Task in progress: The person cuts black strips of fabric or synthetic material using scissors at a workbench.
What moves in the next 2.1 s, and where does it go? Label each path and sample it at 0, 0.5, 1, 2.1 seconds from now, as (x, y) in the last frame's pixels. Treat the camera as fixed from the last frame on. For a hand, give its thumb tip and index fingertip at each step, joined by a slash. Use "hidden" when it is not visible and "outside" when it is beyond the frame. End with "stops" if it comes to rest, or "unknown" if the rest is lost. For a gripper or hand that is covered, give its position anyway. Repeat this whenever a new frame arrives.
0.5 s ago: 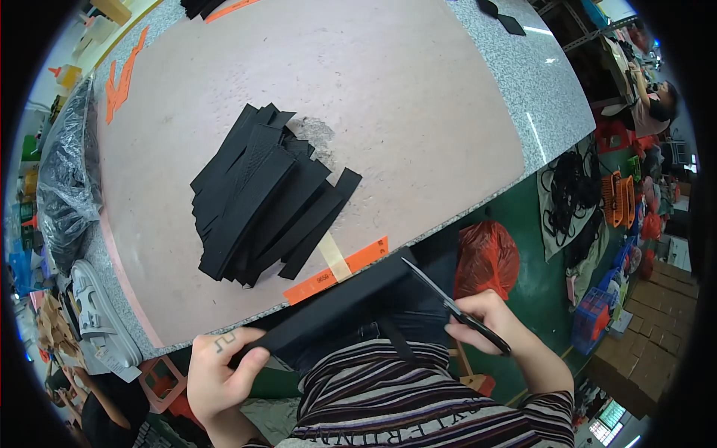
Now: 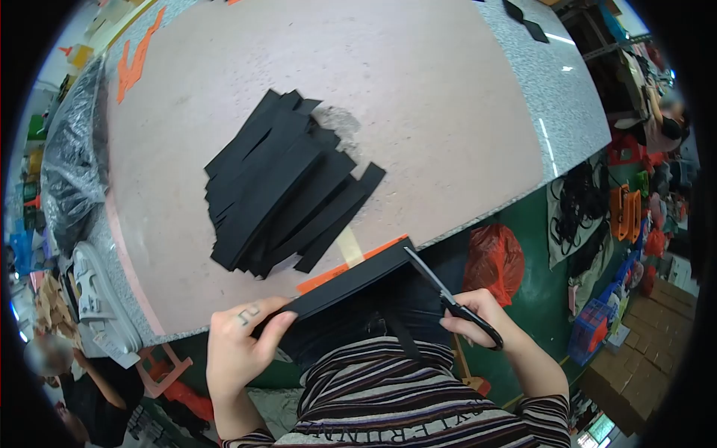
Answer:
black-handled scissors: (453, 302) (454, 301) (417, 313) (393, 339)
black fabric strip: (342, 288) (345, 278) (262, 220) (236, 176)
left hand: (290, 311)/(284, 306) (291, 299)/(285, 301) (209, 268)/(212, 275) (228, 384)/(170, 304)
right hand: (442, 323)/(453, 329) (444, 323)/(455, 327) (397, 339)/(403, 322) (386, 366)/(395, 347)

